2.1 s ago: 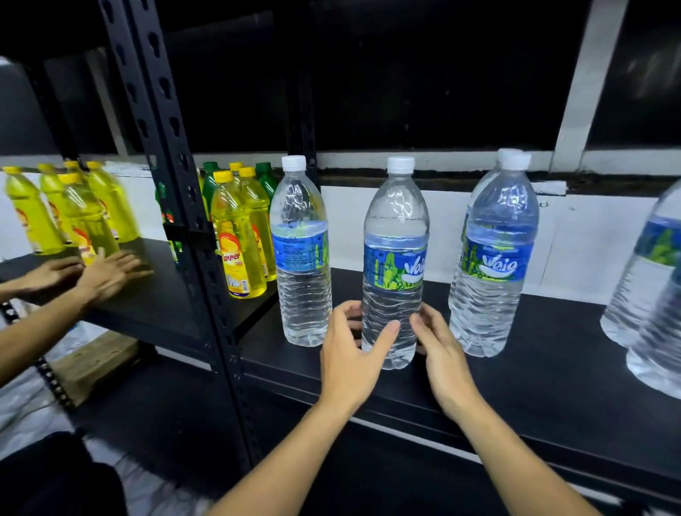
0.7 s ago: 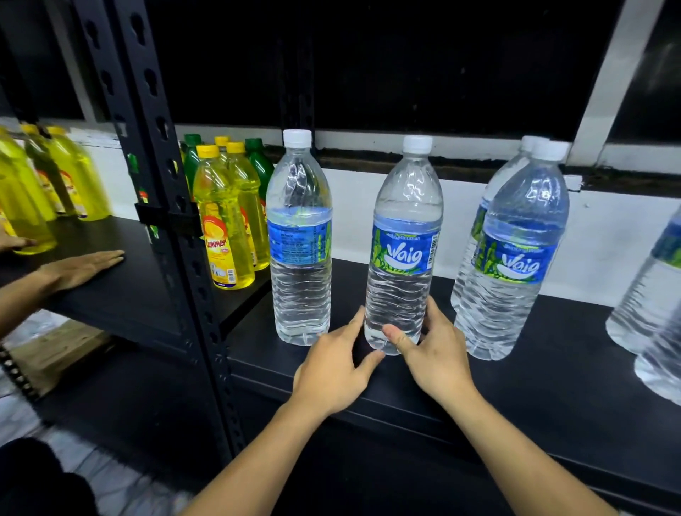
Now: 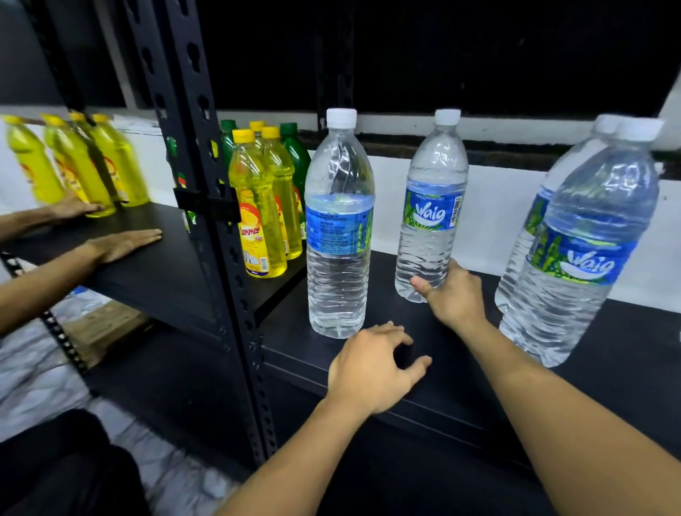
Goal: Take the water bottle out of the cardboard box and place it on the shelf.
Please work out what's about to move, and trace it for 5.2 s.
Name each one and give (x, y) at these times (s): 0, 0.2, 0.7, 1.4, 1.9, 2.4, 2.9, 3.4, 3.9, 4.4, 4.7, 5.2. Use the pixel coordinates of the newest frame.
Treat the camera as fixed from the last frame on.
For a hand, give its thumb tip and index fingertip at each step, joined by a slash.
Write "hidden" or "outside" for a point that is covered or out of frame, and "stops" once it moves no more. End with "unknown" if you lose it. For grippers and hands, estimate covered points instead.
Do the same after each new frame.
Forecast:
clear water bottle with blue label: (339, 230) (339, 230) (339, 230) (339, 230) (348, 231) (368, 237) (387, 241) (420, 237) (420, 226) stops
left hand: (428, 354)/(411, 333) (429, 354)/(411, 330) (429, 348)/(412, 335) (306, 273)/(320, 271) (323, 275)/(324, 265) (334, 280)/(339, 293) (367, 296)/(358, 289) (391, 298)/(387, 280) (391, 285)/(388, 271) (398, 289)/(386, 259) (394, 288)/(385, 269) (404, 330)/(385, 301)
right hand: (411, 280)/(435, 274) (410, 276)/(434, 272) (421, 290)/(434, 276) (361, 313)/(374, 290) (349, 303)/(358, 272) (374, 295)/(397, 265) (368, 307)/(387, 275) (405, 310)/(430, 258) (409, 301)/(441, 254) (411, 304)/(445, 252) (409, 302)/(443, 253) (429, 330)/(446, 293)

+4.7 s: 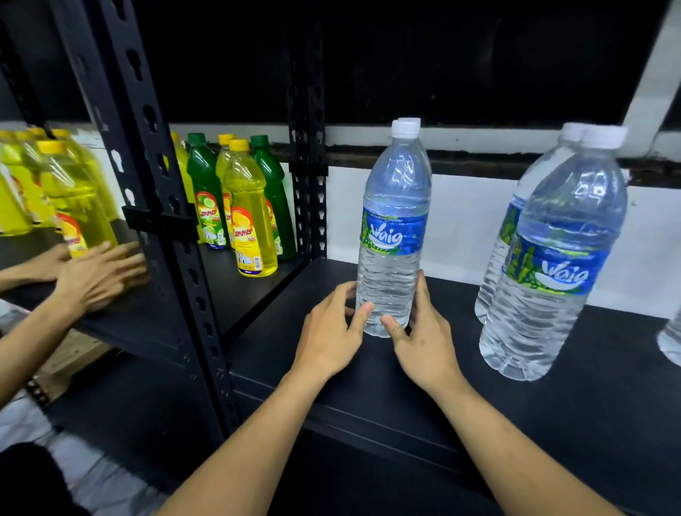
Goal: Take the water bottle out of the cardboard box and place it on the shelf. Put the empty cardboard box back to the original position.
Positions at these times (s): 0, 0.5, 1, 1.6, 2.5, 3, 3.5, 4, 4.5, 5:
left hand: (370, 303)/(360, 283) (381, 349)/(360, 318) outside unknown
right hand: (386, 318)/(418, 265) (406, 347)/(423, 308) outside unknown

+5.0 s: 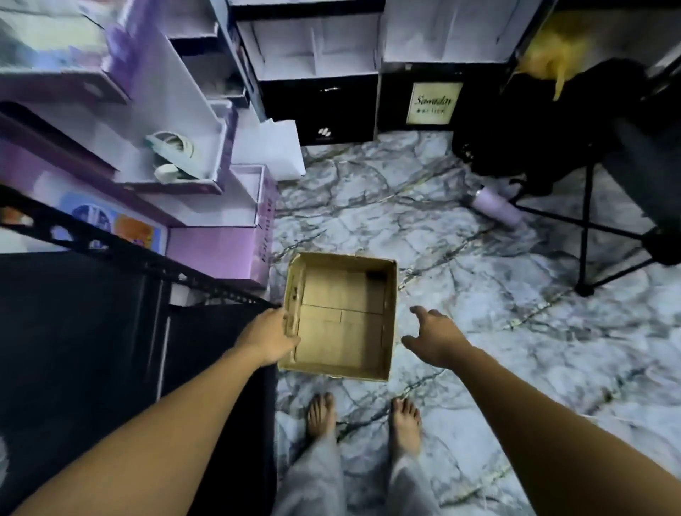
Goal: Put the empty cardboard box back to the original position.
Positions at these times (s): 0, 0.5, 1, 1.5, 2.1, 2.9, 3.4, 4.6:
open brown cardboard box: (339, 316) (339, 311) (343, 310) (381, 279) (551, 161) (668, 91) outside (462, 15)
left hand: (303, 337)/(289, 318) (294, 340)/(277, 319) (286, 332)/(285, 319) (307, 274)/(299, 270) (339, 55)/(323, 64) outside outside (352, 19)/(349, 6)
right hand: (401, 334)/(416, 306) (391, 340)/(403, 321) (395, 334)/(399, 323) (456, 291)/(455, 293) outside outside outside outside

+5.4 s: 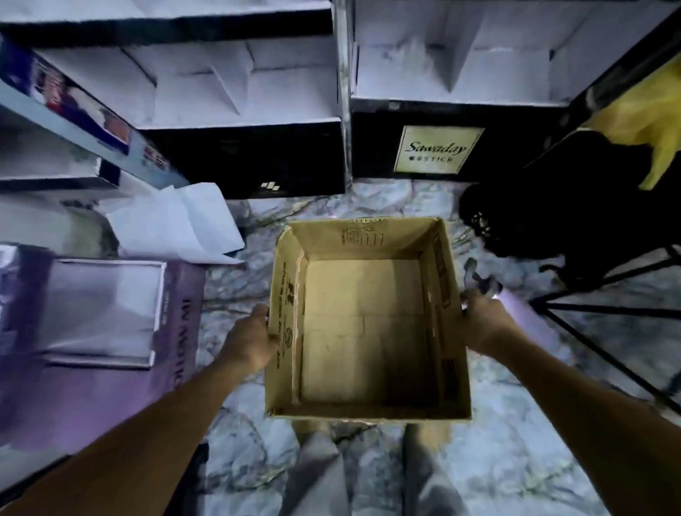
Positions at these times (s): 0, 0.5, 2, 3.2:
open brown cardboard box: (366, 320) (366, 282) (360, 241) (359, 250)
left hand: (273, 335)/(275, 324) (287, 307)/(287, 287) (283, 275)/(281, 255) (281, 279)/(284, 248)
right hand: (458, 319)/(463, 309) (436, 299)/(443, 283) (430, 258)/(428, 240) (435, 270)/(427, 255)

